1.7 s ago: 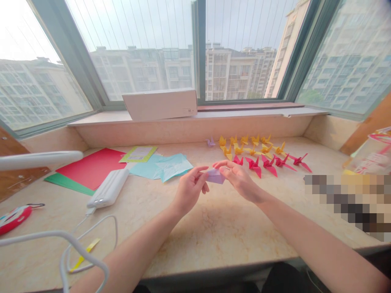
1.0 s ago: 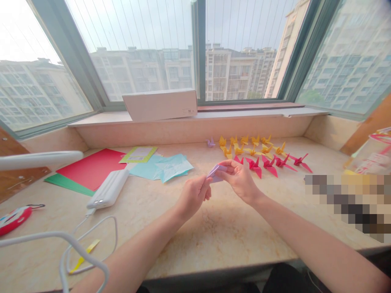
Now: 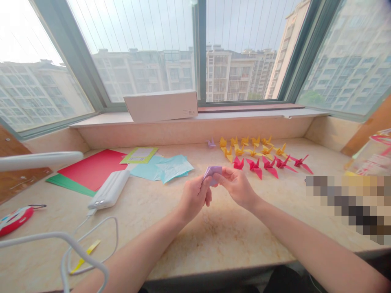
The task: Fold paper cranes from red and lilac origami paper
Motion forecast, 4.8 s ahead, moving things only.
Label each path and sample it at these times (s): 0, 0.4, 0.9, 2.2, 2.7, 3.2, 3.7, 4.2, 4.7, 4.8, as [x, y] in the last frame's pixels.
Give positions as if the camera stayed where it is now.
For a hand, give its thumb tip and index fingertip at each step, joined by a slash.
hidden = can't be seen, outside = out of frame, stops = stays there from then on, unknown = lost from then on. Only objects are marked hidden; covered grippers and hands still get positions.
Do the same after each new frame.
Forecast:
left hand: [211, 177]/[214, 191] [211, 178]/[213, 193] [208, 173]/[218, 182] [214, 181]/[217, 179] [214, 178]/[215, 174] [211, 176]/[207, 170] [213, 179]/[208, 168] [213, 178]/[211, 178] stops
right hand: [214, 176]/[212, 175] [216, 173]/[214, 174] [212, 186]/[206, 175] [212, 181]/[211, 167] [215, 179]/[207, 170] [215, 178]/[209, 176] [217, 177]/[212, 175] [214, 178]/[213, 176] [215, 175]/[215, 176] [213, 178]/[211, 178]

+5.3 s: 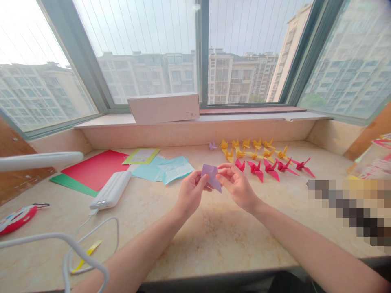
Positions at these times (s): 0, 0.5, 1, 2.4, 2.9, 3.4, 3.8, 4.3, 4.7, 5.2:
left hand: [212, 176]/[212, 178] [212, 177]/[213, 178] [209, 175]/[209, 187] [212, 181]/[212, 166] [211, 180]/[212, 173] [211, 178]/[210, 176] [216, 179]/[212, 178] [213, 179]/[212, 177] [215, 179]/[211, 179] [214, 180]/[207, 168]

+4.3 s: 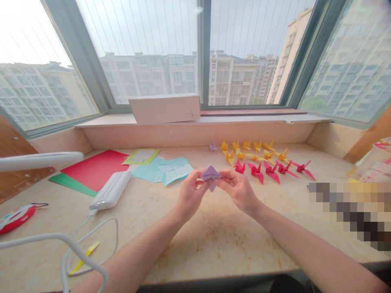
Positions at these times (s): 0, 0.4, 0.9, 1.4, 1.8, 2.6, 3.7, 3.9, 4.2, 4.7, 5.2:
folded lilac origami paper: [211, 177] [212, 177] [213, 179] [213, 186] [212, 187] [211, 181] [213, 177] [213, 177] [215, 177] [207, 177] [213, 174]
left hand: [213, 179]/[212, 178] [215, 180]/[211, 180] [214, 181]/[207, 169] [215, 179]/[214, 181] [211, 177]/[215, 185] [212, 176]/[217, 184] [209, 175]/[210, 192] [215, 180]/[212, 187] [213, 178]/[214, 182] [202, 169]/[210, 177] [208, 173]/[215, 180]
right hand: [216, 181]/[215, 176] [217, 179]/[217, 175] [216, 180]/[217, 170] [218, 181]/[216, 181] [220, 183]/[211, 180] [218, 176]/[218, 177] [214, 181]/[214, 168] [218, 177]/[216, 170] [224, 173]/[220, 168] [215, 191]/[209, 188] [217, 185]/[214, 185]

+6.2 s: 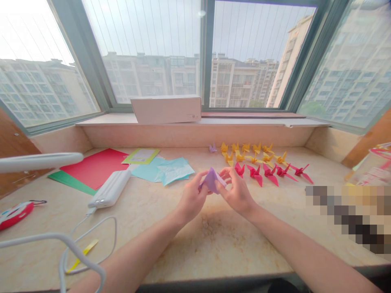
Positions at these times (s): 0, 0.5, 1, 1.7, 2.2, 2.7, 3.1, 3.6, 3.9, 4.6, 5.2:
folded lilac origami paper: [211, 181] [215, 178] [212, 188] [214, 190] [215, 185] [216, 181] [207, 176] [206, 177] [206, 181] [211, 182] [214, 183]
left hand: [210, 183]/[212, 174] [210, 182]/[212, 173] [212, 179]/[220, 186] [218, 186]/[226, 197] [219, 189]/[224, 194] [216, 184]/[219, 192] [203, 172]/[197, 165] [207, 175]/[209, 172] [207, 176]/[209, 173] [211, 178]/[213, 172] [217, 183]/[219, 175]
right hand: [218, 182]/[220, 176] [223, 173]/[225, 171] [218, 181]/[218, 177] [221, 173]/[219, 176] [224, 170]/[221, 173] [229, 168]/[224, 172] [219, 189]/[214, 188] [212, 195]/[207, 190] [215, 190]/[208, 186] [217, 184]/[211, 180] [219, 180]/[218, 175]

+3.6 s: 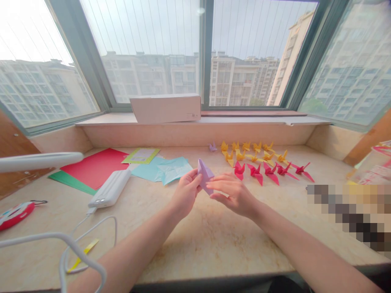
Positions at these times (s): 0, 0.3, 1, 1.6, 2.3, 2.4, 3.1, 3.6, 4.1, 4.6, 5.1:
folded lilac origami paper: [206, 177] [206, 180] [211, 181] [214, 182] [214, 183] [214, 183] [214, 184] [210, 183] [211, 184] [214, 186] [213, 180]
left hand: [207, 174]/[209, 171] [207, 175]/[209, 172] [211, 177]/[213, 171] [216, 182]/[219, 174] [216, 182]/[220, 179] [215, 181]/[219, 179] [214, 179]/[219, 177] [211, 176]/[215, 174] [208, 176]/[214, 174] [216, 182]/[217, 177] [212, 178]/[210, 172]
right hand: [212, 194]/[207, 189] [215, 189]/[208, 185] [217, 183]/[211, 179] [219, 179]/[218, 174] [217, 179]/[219, 173] [216, 179]/[218, 171] [217, 180]/[216, 170] [213, 188]/[211, 190] [216, 184]/[212, 177] [221, 176]/[218, 171] [224, 175]/[221, 174]

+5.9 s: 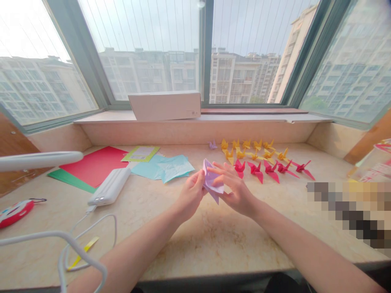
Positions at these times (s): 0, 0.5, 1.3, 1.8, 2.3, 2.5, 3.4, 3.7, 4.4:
folded lilac origami paper: [212, 181] [205, 179] [207, 179] [203, 176] [198, 173] [205, 178] [213, 170] [217, 170] [218, 157]
left hand: [205, 170]/[215, 172] [203, 169]/[207, 174] [204, 169]/[207, 169] [200, 169]/[203, 168] [192, 164]/[194, 163] [201, 168]/[204, 169] [203, 168]/[199, 170] [206, 170]/[204, 172] [198, 164]/[197, 167]
right hand: [215, 189]/[213, 189] [210, 195]/[203, 181] [215, 182]/[211, 171] [216, 182]/[212, 173] [217, 183]/[212, 180] [213, 179]/[212, 172] [223, 167]/[222, 158] [230, 161]/[232, 159] [232, 163]/[232, 163]

